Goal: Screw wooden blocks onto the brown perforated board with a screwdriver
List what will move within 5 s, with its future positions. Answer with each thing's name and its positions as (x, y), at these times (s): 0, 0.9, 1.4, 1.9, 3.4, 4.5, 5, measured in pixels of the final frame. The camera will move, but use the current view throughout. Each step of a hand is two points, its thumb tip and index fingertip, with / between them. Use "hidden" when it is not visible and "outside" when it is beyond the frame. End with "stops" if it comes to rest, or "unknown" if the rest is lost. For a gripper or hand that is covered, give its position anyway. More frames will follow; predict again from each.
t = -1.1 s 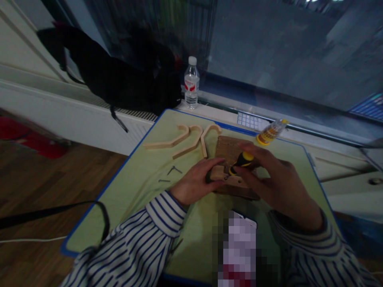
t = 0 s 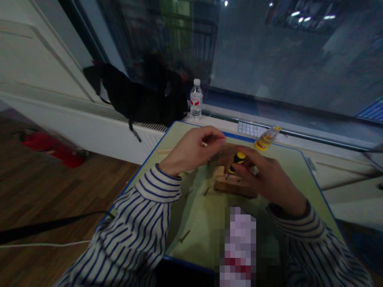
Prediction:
left hand: (226, 142)/(225, 143) (219, 164)/(221, 160) (235, 173)/(233, 167) (236, 175)/(231, 175) (232, 172)/(231, 172) (232, 171)/(231, 175) (234, 174)/(229, 173)
right hand: (236, 170)/(231, 150) (241, 167)/(234, 149) (242, 165)/(236, 150) (238, 167)/(236, 152) (238, 166)/(234, 154) (238, 168)/(235, 154) (236, 167)/(238, 155)

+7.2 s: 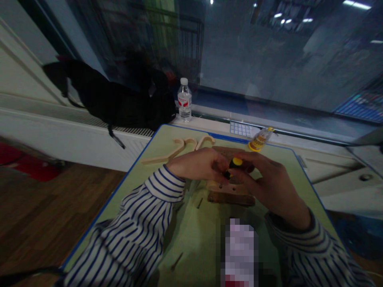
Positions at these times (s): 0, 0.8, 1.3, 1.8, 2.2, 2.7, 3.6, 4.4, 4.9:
right hand: (234, 173)/(232, 157) (235, 173)/(229, 160) (234, 175)/(229, 156) (233, 175)/(228, 162) (233, 175)/(229, 161) (232, 176)/(229, 160) (233, 178)/(229, 157) (231, 178)/(228, 165) (230, 177)/(228, 165)

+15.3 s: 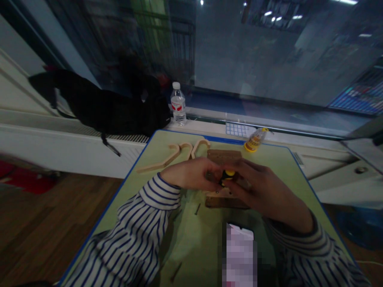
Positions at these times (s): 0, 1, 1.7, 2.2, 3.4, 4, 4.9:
left hand: (221, 189)/(224, 186) (220, 190)/(227, 188) (224, 192)/(227, 186) (224, 190)/(227, 188) (208, 192)/(210, 193) stops

